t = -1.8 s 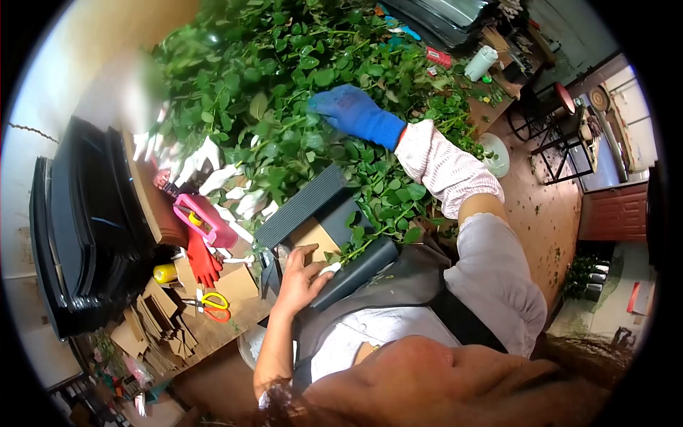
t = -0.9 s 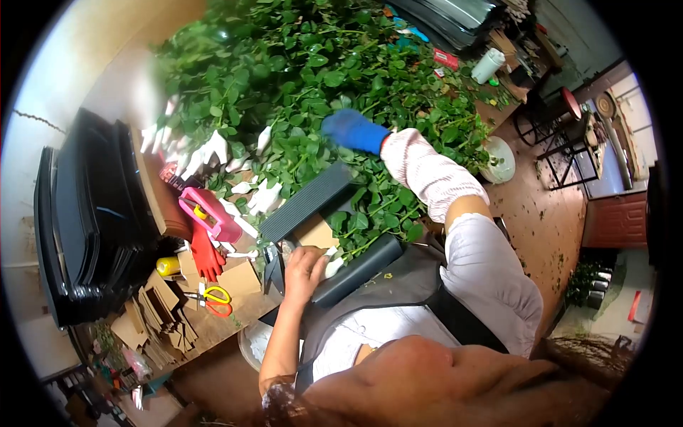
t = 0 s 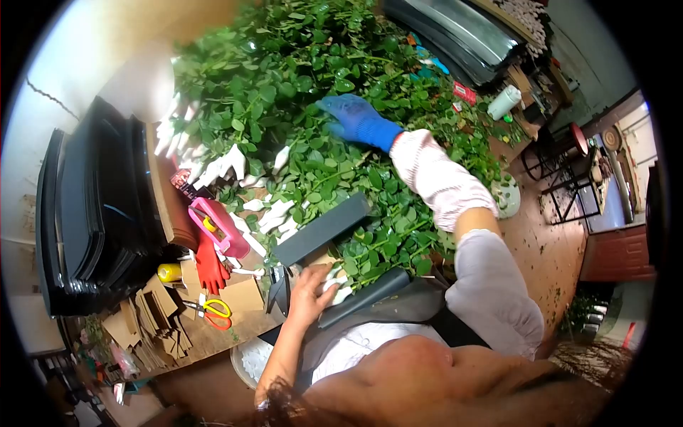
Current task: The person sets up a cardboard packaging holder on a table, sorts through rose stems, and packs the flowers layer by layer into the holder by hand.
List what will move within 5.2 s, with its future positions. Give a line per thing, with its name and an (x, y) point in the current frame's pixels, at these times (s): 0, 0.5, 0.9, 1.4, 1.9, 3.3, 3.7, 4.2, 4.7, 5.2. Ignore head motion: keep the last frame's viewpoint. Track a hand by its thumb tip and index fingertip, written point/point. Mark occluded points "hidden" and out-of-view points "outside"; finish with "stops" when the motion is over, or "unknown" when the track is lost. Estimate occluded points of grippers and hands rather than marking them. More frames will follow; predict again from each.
rose with white bud net: hidden (277, 105) (277, 116) (280, 116) (313, 143) hidden hidden hidden hidden hidden
rose with white bud net: hidden hidden hidden hidden hidden (260, 42) (260, 42) (283, 53) (283, 53) hidden
left hand: (336, 286)/(331, 267) (330, 276)/(328, 269) (330, 276)/(328, 269) (330, 275)/(328, 267) (330, 276)/(328, 270) (327, 272)/(324, 268) (326, 271)/(322, 266) (327, 274)/(322, 270) (309, 286)/(307, 280) (192, 192)/(169, 188)
right hand: (332, 130)/(322, 111) (296, 107)/(284, 94) (287, 106)/(281, 108) (304, 118)/(290, 108) (322, 119)/(300, 116) (284, 33)/(282, 29) (295, 29)/(285, 25) (365, 79)/(353, 65) (389, 114)/(380, 97) (331, 269)/(311, 260)

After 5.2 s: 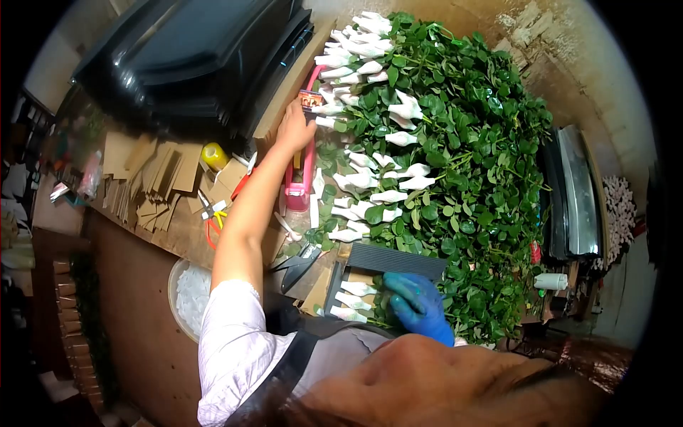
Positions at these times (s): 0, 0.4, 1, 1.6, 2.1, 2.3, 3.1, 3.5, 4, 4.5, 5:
rose with white bud net: hidden hidden hidden hidden hidden (496, 175) (459, 211) (432, 329) stops
pink rose with white bud net: hidden hidden hidden hidden hidden hidden hidden (492, 180) (435, 303) (433, 289) (436, 301)
white foam bud net: hidden hidden hidden hidden hidden hidden hidden (405, 128) (332, 308) (358, 269) (359, 277)
left hand: (311, 121)/(296, 96) (313, 125)/(282, 101) (305, 116)/(294, 109) (350, 292)/(368, 285) (368, 298)/(377, 278) (366, 298)/(373, 283) (366, 298)/(374, 284) (364, 299)/(366, 281) (360, 289)/(361, 274) stops
right hand: (392, 302)/(389, 283) (375, 302)/(373, 285) (374, 302)/(371, 286) (377, 303)/(375, 289) (474, 263)/(474, 245) (487, 181)/(489, 162) (477, 176)/(463, 165) (517, 191)/(503, 172) (482, 297)/(466, 281) (453, 291)/(449, 278) (384, 294)/(388, 272)

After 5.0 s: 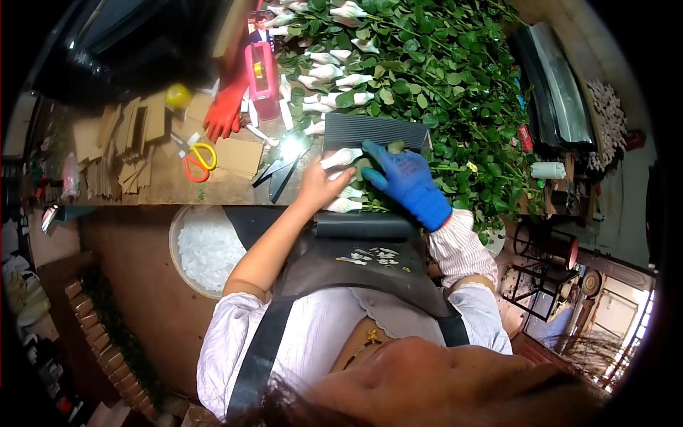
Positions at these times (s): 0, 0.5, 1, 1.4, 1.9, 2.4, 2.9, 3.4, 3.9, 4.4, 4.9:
white foam bud net: (341, 158) (353, 163) (349, 156) (284, 168) (303, 171) (323, 175) (270, 183) (296, 206) (318, 197) (312, 198) hidden
white foam bud net: hidden hidden hidden (340, 190) (340, 190) (340, 190) (340, 190) (313, 180) hidden hidden hidden
left hand: (349, 172)/(344, 160) (349, 173)/(352, 158) (342, 160)/(334, 164) (297, 168)/(298, 166) (327, 162)/(321, 167) (336, 175)/(323, 177) (286, 179)/(286, 186) (300, 179)/(303, 186) (336, 210)/(324, 199) (325, 195)/(321, 204) (276, 212)/(267, 205)
right hand: (371, 167)/(370, 144) (370, 164)/(382, 157) (364, 162)/(378, 161) (363, 166)/(376, 163) (363, 167)/(374, 161) (362, 181)/(371, 156) (366, 181)/(370, 156) (366, 193)/(370, 183) (376, 180)/(377, 160) (363, 206)/(369, 201) (359, 203)/(357, 199)

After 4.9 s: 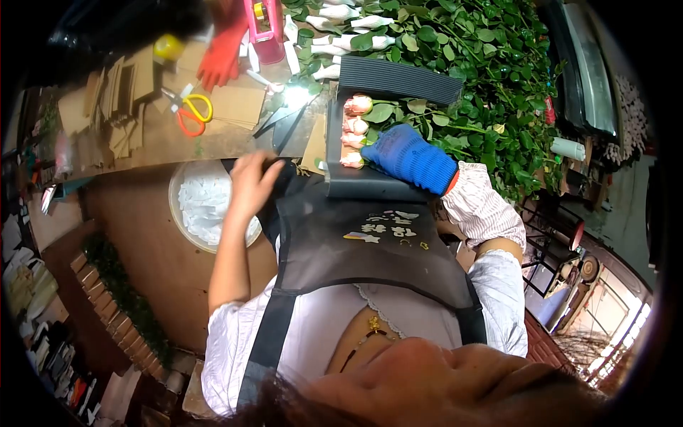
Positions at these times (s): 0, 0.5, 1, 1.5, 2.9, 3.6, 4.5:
black corrugated wrapping sheet: (399, 82) (399, 82) (399, 82) (399, 82) (389, 204) (391, 144) (400, 85)
rose with white bud net: (448, 139) (448, 139) (446, 141) (446, 137) (462, 148) hidden hidden
left hand: (280, 167)/(270, 158) (357, 167)/(342, 112) (359, 143)/(350, 123) (360, 137)/(341, 106) (360, 122)/(341, 102) (373, 142)/(381, 115) (388, 143)/(397, 110)
right hand: (374, 157)/(372, 153) (372, 152)/(370, 140) (374, 138)/(377, 133) (370, 123)/(377, 117) (450, 230)/(440, 222) (393, 152)/(401, 123) (238, 104)/(230, 86)

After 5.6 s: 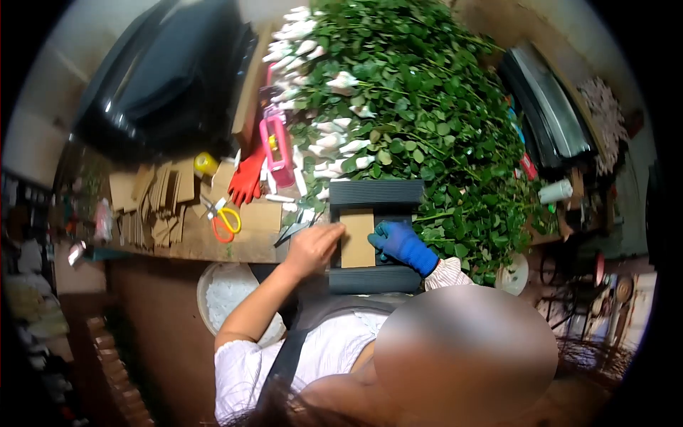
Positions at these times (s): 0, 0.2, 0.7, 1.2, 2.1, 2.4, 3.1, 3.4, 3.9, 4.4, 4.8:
black corrugated wrapping sheet: (384, 213) (383, 197) stops
brown cardboard rectangle: (357, 239) (359, 234) (368, 222) stops
pair of roses with white bud nets: hidden (417, 101) (421, 102) (457, 110) (440, 244) (435, 252) (427, 253) stops
rose with white bud net: hidden hidden hidden hidden hidden hidden hidden (453, 160) (422, 192) (441, 228) (441, 228)
left hand: (336, 241)/(344, 229) (355, 249)/(356, 242) (354, 248)/(355, 241) (353, 248)/(353, 243) (352, 265)/(340, 207) (358, 263)/(364, 232) (363, 266)/(370, 242) (363, 266)/(369, 243) (359, 259)/(365, 243) (362, 251)/(366, 243) (362, 252)/(361, 244)
right hand: (369, 239)/(375, 241) (372, 246)/(379, 241) (435, 102)/(433, 93) (488, 120)/(472, 97) (469, 241)/(458, 225) (464, 247)/(457, 231) (457, 231)/(458, 215) (454, 159)/(458, 155) (441, 202)/(439, 195) (439, 157)/(432, 145) (429, 160)/(424, 154)

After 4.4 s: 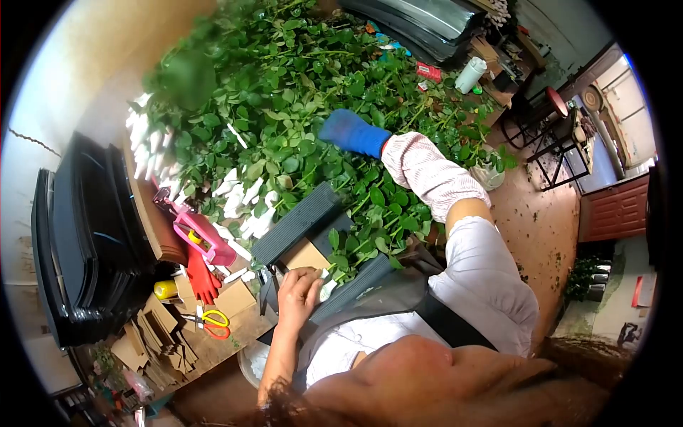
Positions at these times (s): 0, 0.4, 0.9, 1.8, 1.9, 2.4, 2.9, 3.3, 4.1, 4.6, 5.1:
rose with white bud net: hidden (312, 143) (344, 88) (357, 211) (376, 208) (370, 214) (370, 214) hidden hidden hidden hidden
rose with white bud net: hidden hidden hidden hidden hidden (307, 127) (288, 97) (377, 196) (355, 205) stops
rose with white bud net: hidden hidden hidden hidden hidden hidden hidden hidden (291, 116) (322, 144) (291, 125)
left hand: (320, 282)/(318, 273) (321, 283)/(315, 277) (320, 281)/(314, 277) (320, 282)/(300, 263) (319, 281)/(294, 258) (319, 281)/(310, 263) (311, 273)/(309, 265) (309, 273)/(285, 253) (309, 271)/(299, 252) stops
right hand: (331, 140)/(317, 134) (325, 149)/(317, 148) (365, 88)/(350, 76) (381, 192)/(364, 195) (404, 195)/(387, 195) (322, 132)/(320, 129) (326, 77)/(304, 76) (415, 168)/(393, 169) (303, 113)/(294, 105) (340, 139)/(329, 132) (317, 118)/(307, 110)

